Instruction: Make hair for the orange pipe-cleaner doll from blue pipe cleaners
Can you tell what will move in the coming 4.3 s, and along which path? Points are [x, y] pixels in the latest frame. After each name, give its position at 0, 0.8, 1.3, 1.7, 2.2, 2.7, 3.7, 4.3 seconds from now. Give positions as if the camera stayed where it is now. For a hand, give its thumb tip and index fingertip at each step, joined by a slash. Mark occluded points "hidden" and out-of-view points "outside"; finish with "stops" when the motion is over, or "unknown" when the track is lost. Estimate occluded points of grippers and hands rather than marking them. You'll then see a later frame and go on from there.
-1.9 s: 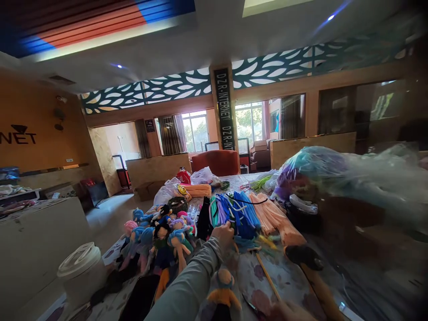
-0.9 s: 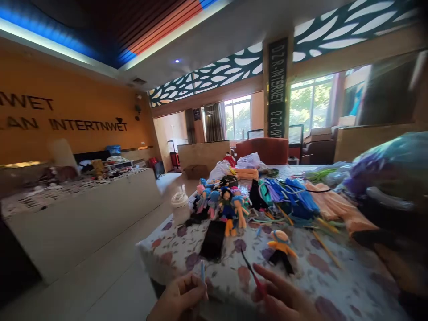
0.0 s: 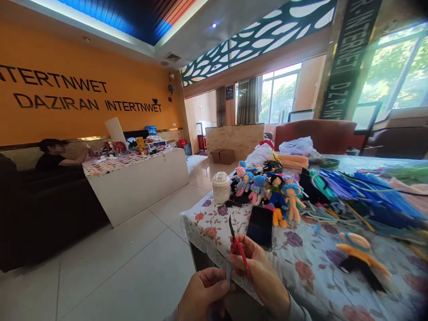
red-handled scissors: [237, 243] [234, 253] [237, 276] [236, 274] [236, 274] [236, 273] [231, 272] [229, 264]
short light-blue pipe cleaner: [228, 272] [224, 266] [220, 263] [220, 264] [223, 266] [222, 266] [219, 266] [214, 261]
left hand: [229, 282]/[229, 285] [232, 276]/[227, 283] [227, 271]/[224, 279] [227, 273]/[225, 279] [229, 274]/[228, 280] [228, 274]/[227, 278] [225, 274]/[221, 283] [221, 270]/[220, 278]
right hand: [226, 258]/[232, 247] [227, 261]/[231, 249] [241, 287]/[238, 283] [241, 286]/[237, 281] [240, 283]/[236, 280] [241, 284]/[237, 281] [235, 281]/[232, 278] [235, 277]/[232, 275]

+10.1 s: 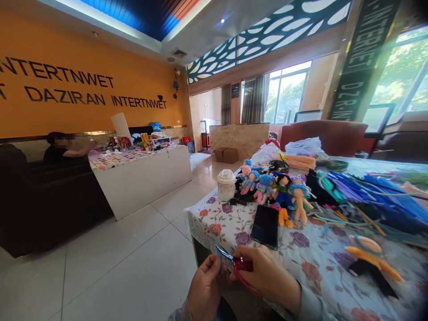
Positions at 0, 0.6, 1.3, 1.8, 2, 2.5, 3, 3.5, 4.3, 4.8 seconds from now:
left hand: [223, 257]/[222, 262] [222, 259]/[221, 268] [225, 259]/[225, 268] [225, 261]/[225, 269] stops

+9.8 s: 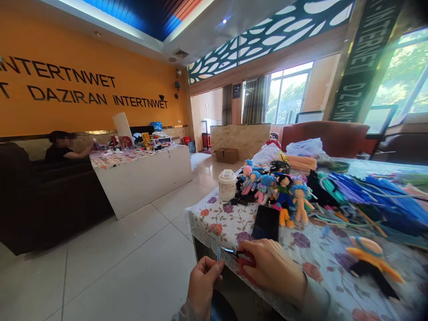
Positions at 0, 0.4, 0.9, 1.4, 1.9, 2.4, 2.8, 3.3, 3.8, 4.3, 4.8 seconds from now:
right hand: [243, 263]/[243, 261] [246, 263]/[245, 260] [245, 257]/[244, 255] [245, 251]/[242, 250] [242, 260]/[241, 257] [242, 260]/[234, 255] [242, 258]/[236, 253] [244, 257]/[237, 254] [244, 256]/[241, 256] [245, 253]/[243, 254] [243, 256]/[241, 255]

